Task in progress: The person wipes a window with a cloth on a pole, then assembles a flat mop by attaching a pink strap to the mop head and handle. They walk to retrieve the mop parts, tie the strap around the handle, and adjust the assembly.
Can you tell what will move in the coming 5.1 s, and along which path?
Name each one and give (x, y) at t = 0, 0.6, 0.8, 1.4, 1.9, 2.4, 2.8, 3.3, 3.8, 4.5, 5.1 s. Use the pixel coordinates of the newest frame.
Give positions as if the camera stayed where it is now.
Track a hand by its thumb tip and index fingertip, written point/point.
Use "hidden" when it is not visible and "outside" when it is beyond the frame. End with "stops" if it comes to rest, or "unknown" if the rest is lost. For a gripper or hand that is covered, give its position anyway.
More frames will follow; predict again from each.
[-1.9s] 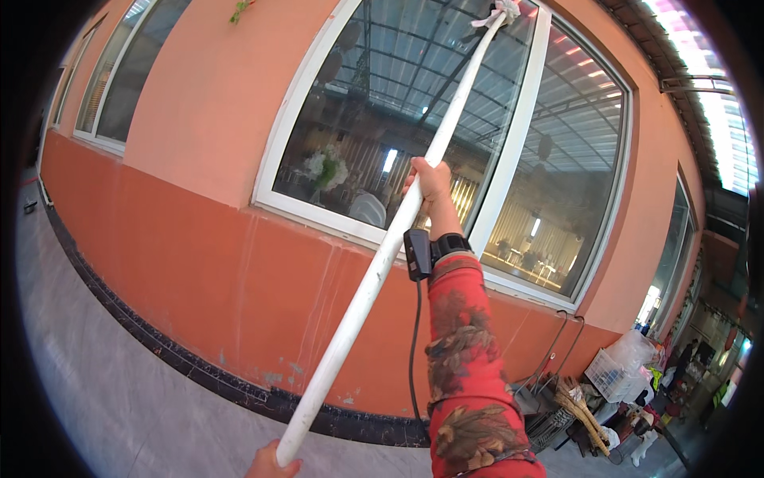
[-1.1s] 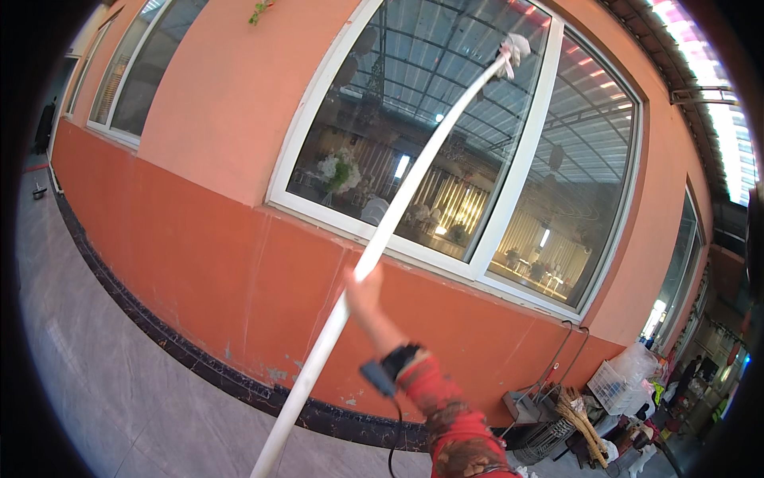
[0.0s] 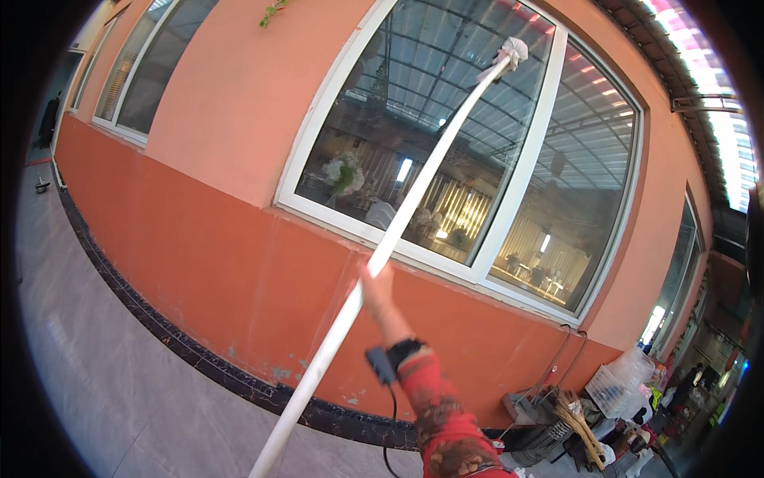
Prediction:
long white plastic pole: (374, 265) (355, 269) (340, 276) (333, 257) (311, 258) (307, 250) (282, 255) (274, 239) (282, 252) (304, 278) (294, 343)
white cloth: (514, 50) (478, 81) (486, 61) (474, 39) (461, 35) (453, 26) (427, 30) (422, 5) (412, 26) (443, 82) (410, 176)
pink strap: (503, 60) (465, 87) (475, 69) (462, 44) (450, 42) (439, 31) (414, 37) (408, 10) (397, 35) (423, 79) (392, 185)
left hand: outside/(255, 472) outside outside outside outside outside outside outside outside unknown
right hand: (358, 261)/(369, 260) (270, 411)/(280, 397) (294, 335)/(305, 327) (308, 272)/(322, 266) (279, 286)/(294, 282) (280, 262)/(297, 256) (241, 308)/(258, 301) (268, 212)/(278, 210) (233, 329)/(248, 316) (328, 216)/(321, 226) (254, 404)/(256, 401)

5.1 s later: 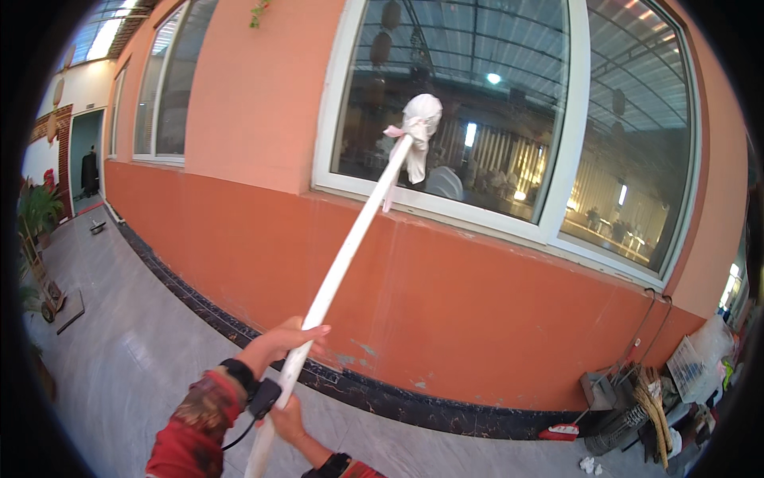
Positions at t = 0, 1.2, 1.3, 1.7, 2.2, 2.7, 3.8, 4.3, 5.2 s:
long white plastic pole: (308, 332) outside outside hidden hidden hidden hidden hidden hidden
white cloth: (421, 117) (566, 456) outside hidden hidden hidden hidden hidden hidden
pink strap: (402, 131) (494, 474) outside outside hidden hidden hidden hidden hidden
left hand: (328, 335)/(323, 331) outside outside unknown
right hand: (263, 398)/(267, 395) outside/(514, 471) outside unknown

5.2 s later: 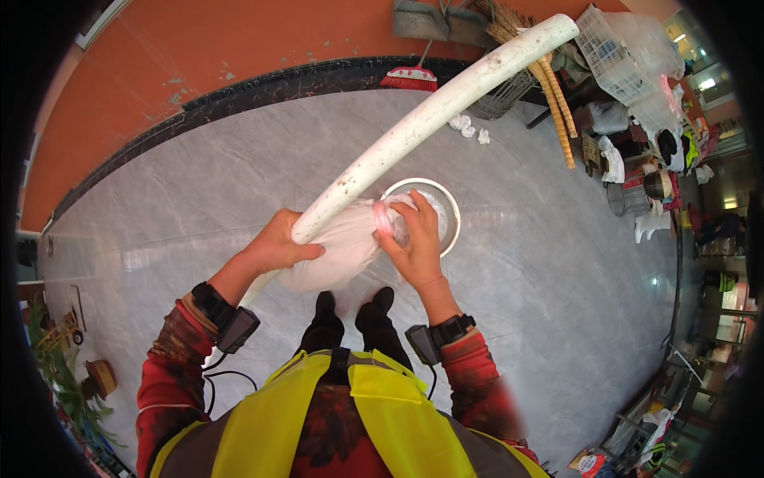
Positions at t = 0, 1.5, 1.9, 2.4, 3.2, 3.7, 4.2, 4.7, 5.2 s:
long white plastic pole: (304, 229) (270, 234) (255, 231) (241, 217) (275, 219) (278, 240) (296, 249) (236, 295) (223, 327)
white cloth: (340, 245) (265, 249) (265, 242) (258, 246) (293, 239) (297, 253) (324, 229) (275, 242) hidden
pink strap: (383, 219) (294, 272) (295, 262) (316, 257) (353, 275) (362, 275) (362, 275) (362, 275) hidden
left hand: (320, 253)/(323, 239) (265, 257)/(263, 219) (247, 254)/(247, 225) (250, 246)/(248, 217) (282, 241)/(283, 215) (280, 250)/(281, 234) (290, 244)/(290, 228) (243, 285)/(242, 280) (222, 301)/(205, 289)
right hand: (380, 237)/(396, 207) (277, 233)/(276, 229) (326, 221)/(327, 219) (342, 241)/(341, 234) (332, 288)/(350, 246) (308, 250)/(315, 241) (353, 242)/(362, 228) (270, 191)/(280, 187) (217, 218)/(223, 210)

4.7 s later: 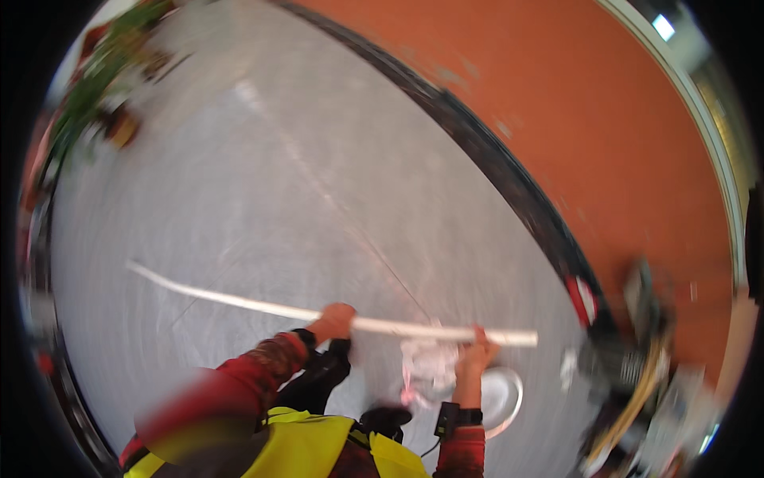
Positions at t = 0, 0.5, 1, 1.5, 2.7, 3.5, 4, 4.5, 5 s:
long white plastic pole: (322, 318) (262, 296) (214, 290) stops
left hand: (345, 330)/(348, 323) (305, 307)/(299, 271) (272, 430)/(263, 426) (182, 168)/(180, 161) (172, 50)/(172, 49) (173, 32)/(174, 31) (168, 45)/(167, 46) (179, 16)/(181, 14) (189, 7)/(190, 8)
right hand: (479, 328)/(485, 332) (383, 233)/(394, 232) (346, 216)/(347, 212) (390, 175)/(390, 176) (259, 31)/(262, 30) (238, 9)/(241, 8) outside/(212, 1) (226, 1)/(227, 2) outside

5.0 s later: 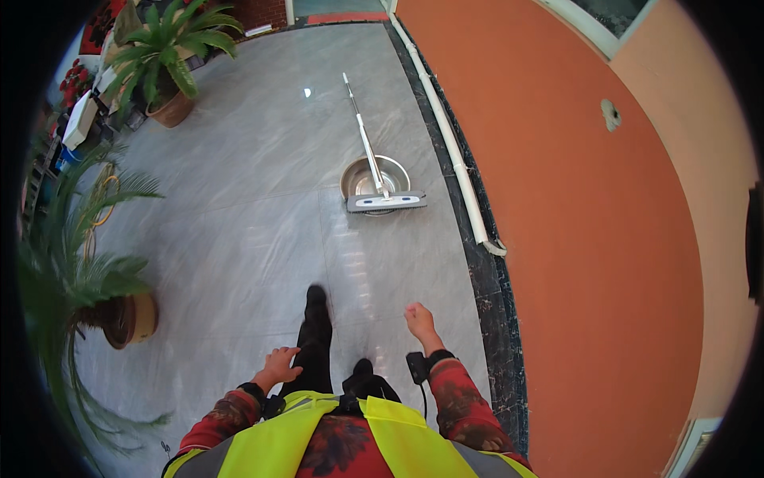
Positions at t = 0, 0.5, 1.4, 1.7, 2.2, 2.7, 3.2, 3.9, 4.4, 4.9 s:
flat mop with metal handle: (380, 185) (380, 185) (440, 239) (456, 428) outside hidden hidden hidden hidden hidden
left hand: (301, 372)/(297, 351) (322, 296)/(322, 277) (347, 151)/(369, 132) (370, 225)/(386, 218) outside outside outside unknown
right hand: (404, 312)/(408, 310) (387, 197)/(394, 197) (435, 246)/(437, 233) (459, 444)/(463, 431) outside unknown

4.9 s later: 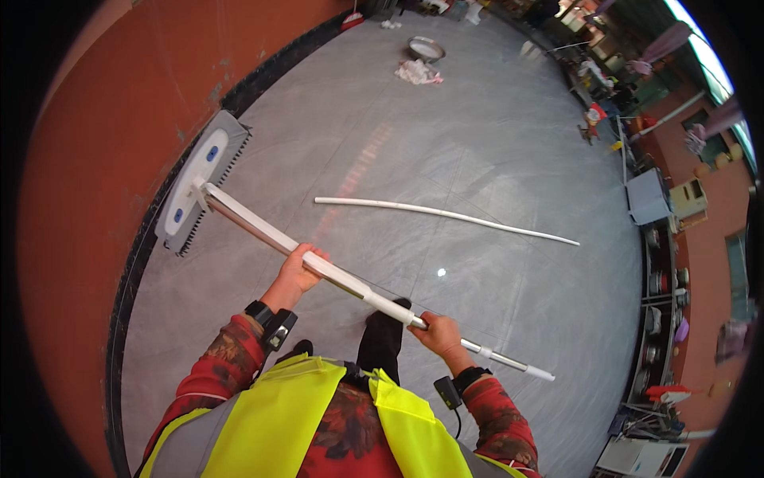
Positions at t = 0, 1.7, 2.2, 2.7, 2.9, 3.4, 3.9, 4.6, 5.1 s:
flat mop with metal handle: (245, 217) (260, 182) (267, 191) (267, 191) (267, 191) (267, 191) hidden hidden hidden
left hand: (309, 242)/(312, 248) (293, 210)/(292, 217) (293, 226)/(295, 237) (257, 300)/(258, 307) (274, 241)/(277, 251) (387, 31)/(387, 30) outside outside outside/(447, 1)
right hand: (409, 328)/(424, 325) (382, 217)/(390, 211) (386, 228)/(387, 215) (485, 256)/(488, 258) (499, 203)/(502, 207) (511, 110)/(510, 115) (508, 53)/(508, 55) (519, 51)/(519, 54) outside

